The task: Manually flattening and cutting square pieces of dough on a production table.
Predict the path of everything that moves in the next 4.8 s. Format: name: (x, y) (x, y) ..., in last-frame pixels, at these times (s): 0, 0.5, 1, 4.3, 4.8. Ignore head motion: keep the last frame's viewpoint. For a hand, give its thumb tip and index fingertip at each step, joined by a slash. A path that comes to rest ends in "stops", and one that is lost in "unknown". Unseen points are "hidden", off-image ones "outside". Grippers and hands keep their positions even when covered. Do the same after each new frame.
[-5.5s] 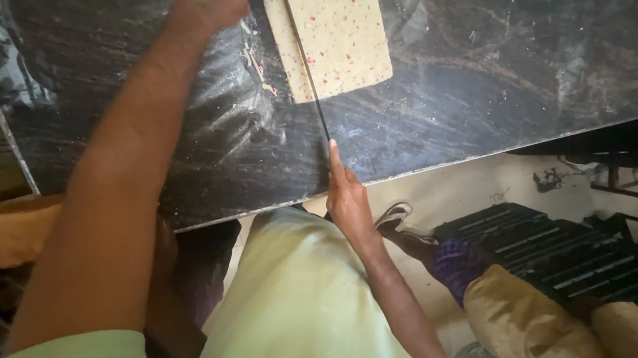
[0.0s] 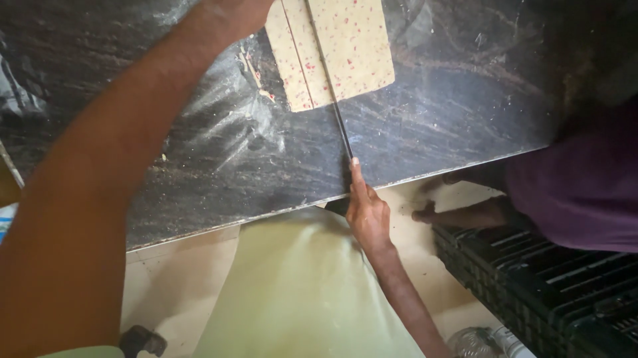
long knife with red handle: (334, 99) (331, 99) (329, 102) (353, 87) (354, 91)
right hand: (354, 191)/(357, 160) (352, 189)/(356, 160) (349, 193)/(354, 166) (373, 176)/(378, 143) (371, 180)/(377, 148)

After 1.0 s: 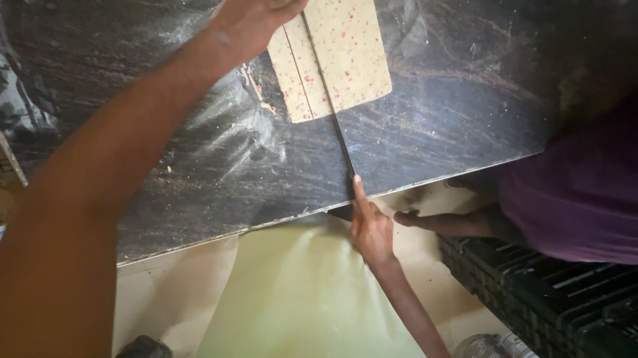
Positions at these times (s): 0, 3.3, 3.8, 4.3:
long knife with red handle: (336, 115) (360, 101) stops
right hand: (356, 204)/(361, 178) (380, 188)/(385, 156) (378, 191)/(384, 161) (379, 192)/(386, 164)

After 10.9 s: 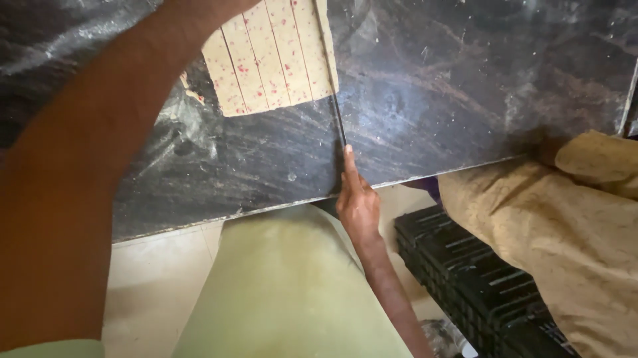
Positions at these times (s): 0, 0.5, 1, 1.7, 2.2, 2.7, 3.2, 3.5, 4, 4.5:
long knife with red handle: (334, 89) (337, 88) (392, 54) outside stops
thick dough trimming: (328, 40) (328, 40) (328, 40) outside outside outside outside outside outside outside
thin dough scraps: (189, 87) (189, 87) (189, 87) (189, 87) (186, 41) outside outside outside hidden hidden
right hand: (346, 177)/(352, 148) (347, 185)/(356, 155) (376, 157)/(392, 130) (360, 48)/(356, 14) outside outside outside outside outside outside

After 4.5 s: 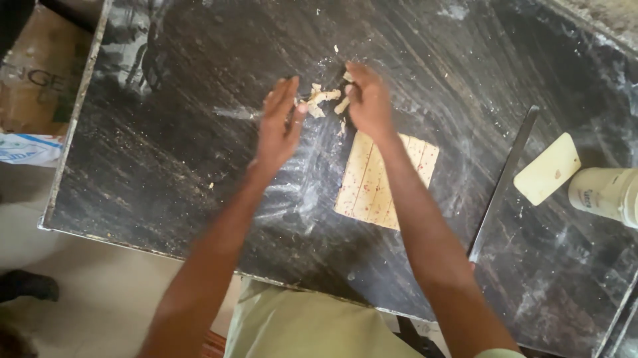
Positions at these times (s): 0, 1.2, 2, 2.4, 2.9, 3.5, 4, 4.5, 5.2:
pale yellow plastic dough scraper: (547, 168) (547, 168) (547, 168) (547, 168) (547, 168) (547, 168) (547, 168) (579, 159) (304, 161)
thick dough trimming: (329, 98) (321, 101) (315, 88) (299, 88) (272, 136) (297, 130) (318, 137) (309, 157) (282, 164)
left hand: (304, 105)/(294, 77) (229, 183)/(208, 158) (217, 180)/(202, 153) (211, 177)/(201, 149) (226, 139)/(234, 112) (328, 97)/(318, 60) (358, 119)/(346, 81) (275, 138)/(270, 106) (286, 177)/(288, 144)
right hand: (353, 86)/(347, 65) (332, 105)/(315, 94) (328, 99)/(311, 88) (307, 98)/(299, 81) (283, 148)/(281, 116) (330, 180)/(341, 153) (543, 179)/(571, 184) (579, 166)/(597, 167) (303, 159)/(301, 149)

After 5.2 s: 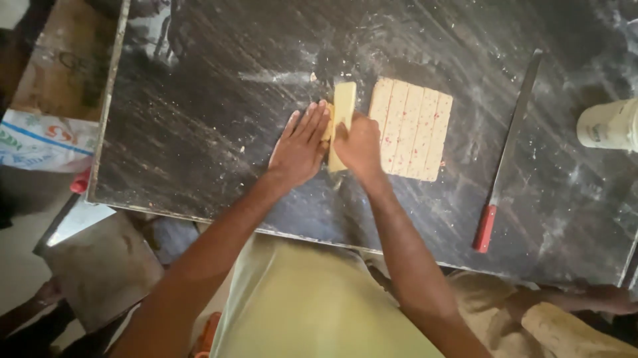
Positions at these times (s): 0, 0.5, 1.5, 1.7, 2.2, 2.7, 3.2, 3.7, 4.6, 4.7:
pale yellow plastic dough scraper: (342, 125) (387, 159) (354, 142) (353, 160) (319, 159) (298, 117) (330, 135) (346, 165) (505, 212) (448, 185)
thick dough trimming: (321, 129) (327, 122) (319, 135) (304, 134) (292, 147) (287, 141) (289, 138) (293, 136) (311, 156) (311, 153)
left hand: (324, 143)/(325, 110) (363, 84)/(356, 50) (318, 150)/(326, 117) (297, 140)/(321, 117) (292, 176)/(297, 147) (292, 173)/(293, 139) (290, 141)/(284, 105) (324, 90)/(311, 57) (339, 115)/(331, 86) (316, 118)/(310, 88)
right hand: (342, 122)/(339, 113) (385, 164)/(387, 160) (351, 141)/(355, 142) (355, 155)/(357, 155) (317, 156)/(319, 154) (301, 129)/(305, 122) (328, 132)/(335, 129) (345, 165)/(348, 160) (507, 214)/(511, 204) (446, 190)/(445, 186)

